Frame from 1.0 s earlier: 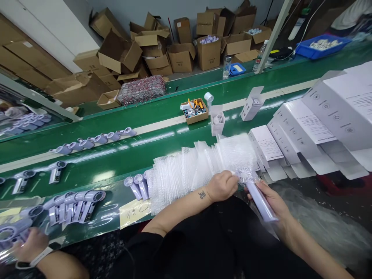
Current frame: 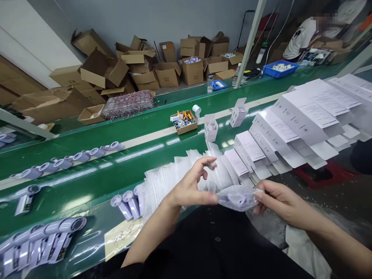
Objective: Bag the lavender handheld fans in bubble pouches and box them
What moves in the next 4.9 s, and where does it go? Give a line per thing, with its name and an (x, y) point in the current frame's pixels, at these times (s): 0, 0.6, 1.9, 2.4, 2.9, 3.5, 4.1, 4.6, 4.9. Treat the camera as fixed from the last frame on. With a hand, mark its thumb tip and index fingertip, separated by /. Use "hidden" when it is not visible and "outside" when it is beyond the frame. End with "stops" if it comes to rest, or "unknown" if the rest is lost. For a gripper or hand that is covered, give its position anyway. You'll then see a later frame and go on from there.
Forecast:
lavender handheld fan: (238, 199) (203, 164) (189, 123) hidden hidden hidden hidden hidden hidden
lavender handheld fan: (121, 206) (121, 206) (121, 206) (121, 206) (117, 208) (196, 181) (272, 211) (251, 191) (247, 181)
clear bubble pouch: (237, 198) (201, 163) (189, 121) hidden hidden hidden hidden hidden hidden
white product box: (237, 163) (237, 164) (194, 142) (192, 137) (193, 135) (199, 131) stops
left hand: (224, 199)/(221, 163) (189, 156)/(187, 157) (194, 125)/(188, 125) (195, 142)/(193, 135) (120, 205)/(119, 208) (189, 190)/(191, 198) (251, 187)/(250, 181) (221, 168)/(221, 171) (200, 148)/(197, 148)
right hand: (255, 193)/(257, 201) (247, 165)/(257, 164) (191, 144)/(191, 136) (193, 143)/(192, 136) (189, 137)/(189, 131) (205, 180)/(200, 179) (272, 206)/(268, 204) (253, 184)/(247, 183) (248, 176)/(242, 176)

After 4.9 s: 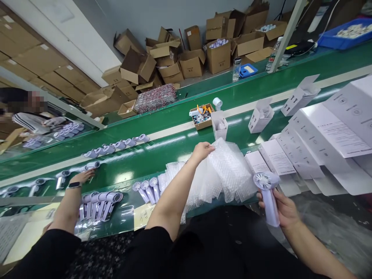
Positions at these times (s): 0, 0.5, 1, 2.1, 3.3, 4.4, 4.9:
lavender handheld fan: (269, 195) (263, 193) (251, 200) (257, 203) (213, 174) (216, 113) hidden
clear bubble pouch: (228, 163) (232, 163) (234, 164) (261, 200) (213, 172) (217, 112) hidden
white product box: (257, 164) (257, 164) (257, 164) (257, 164) hidden (219, 134) (219, 131)
left hand: (215, 149)/(212, 149) (232, 183)/(232, 182) (231, 176)/(233, 178) (234, 200)/(232, 173) (201, 162)/(201, 162) (215, 122)/(214, 118) (206, 136)/(207, 131)
right hand: (271, 190)/(264, 188) (265, 188)/(260, 188) (248, 190)/(244, 184) (274, 194)/(270, 196) unknown

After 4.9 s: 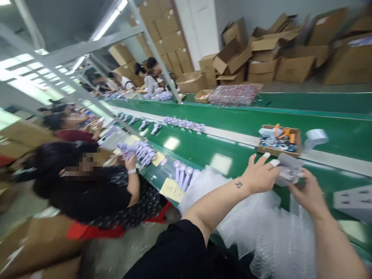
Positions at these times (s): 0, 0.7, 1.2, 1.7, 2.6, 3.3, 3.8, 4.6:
lavender handheld fan: (177, 170) (172, 170) outside outside outside outside outside outside
clear bubble pouch: hidden hidden hidden hidden (306, 237) (315, 237) (321, 256) (305, 272)
white product box: (289, 170) (311, 170) stops
left hand: (272, 174)/(278, 168) (172, 173)/(175, 179) (260, 253)/(262, 253) outside (304, 206)/(297, 193) (302, 255)/(300, 253) (297, 268)/(293, 265) outside

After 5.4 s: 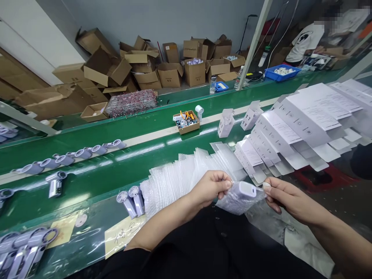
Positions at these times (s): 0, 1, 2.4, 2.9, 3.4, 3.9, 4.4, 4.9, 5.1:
lavender handheld fan: (242, 195) (195, 147) (209, 120) hidden hidden hidden hidden hidden hidden
lavender handheld fan: hidden hidden (107, 207) (107, 207) (101, 212) (185, 183) (258, 205) (252, 190) (255, 184)
clear bubble pouch: (239, 198) (192, 144) (210, 118) hidden hidden hidden hidden hidden hidden
white product box: hidden hidden (207, 138) (209, 130) (214, 127) stops
left hand: (236, 187)/(232, 188) (177, 136)/(176, 138) (210, 123)/(208, 121) (202, 136)/(200, 136) (110, 213)/(111, 216) (179, 196)/(182, 202) (238, 171)/(237, 169) (233, 169)/(232, 170) (237, 169)/(237, 170)

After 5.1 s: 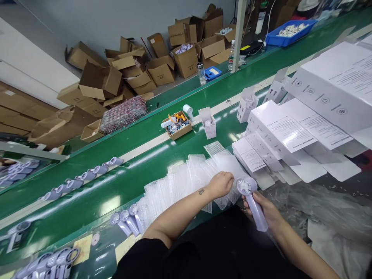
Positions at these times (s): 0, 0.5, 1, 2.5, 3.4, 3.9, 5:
lavender handheld fan: (252, 201) (236, 210) (234, 218) (212, 202) (168, 148) (186, 123) hidden
clear bubble pouch: (228, 169) (215, 168) (212, 179) (212, 202) (166, 148) (186, 121) hidden
white product box: (251, 157) (251, 157) (251, 157) (251, 157) (200, 132) (196, 136) (208, 127)
left hand: (232, 180)/(232, 180) (220, 196)/(224, 198) (219, 209)/(223, 211) (214, 214)/(213, 193) (151, 149)/(152, 150) (183, 125)/(182, 127) (119, 231)/(120, 234)
right hand: (250, 194)/(247, 192) (228, 201)/(229, 191) (227, 202)/(231, 195) (222, 198)/(225, 198) (197, 144)/(200, 140) (194, 141)/(194, 134) unknown

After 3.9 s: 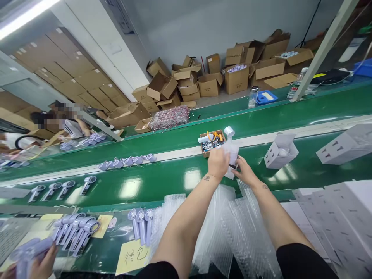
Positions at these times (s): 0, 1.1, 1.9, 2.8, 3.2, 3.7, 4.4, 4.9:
lavender handheld fan: (134, 223) (130, 228) outside outside outside outside outside (220, 233)
clear bubble pouch: hidden hidden (263, 232) (268, 230) (262, 239) outside outside (217, 232)
white product box: (231, 163) (248, 158) stops
left hand: (226, 154)/(223, 155) (133, 232)/(132, 235) (273, 276)/(272, 278) (272, 255)/(273, 258) outside outside outside (203, 221)/(200, 219)

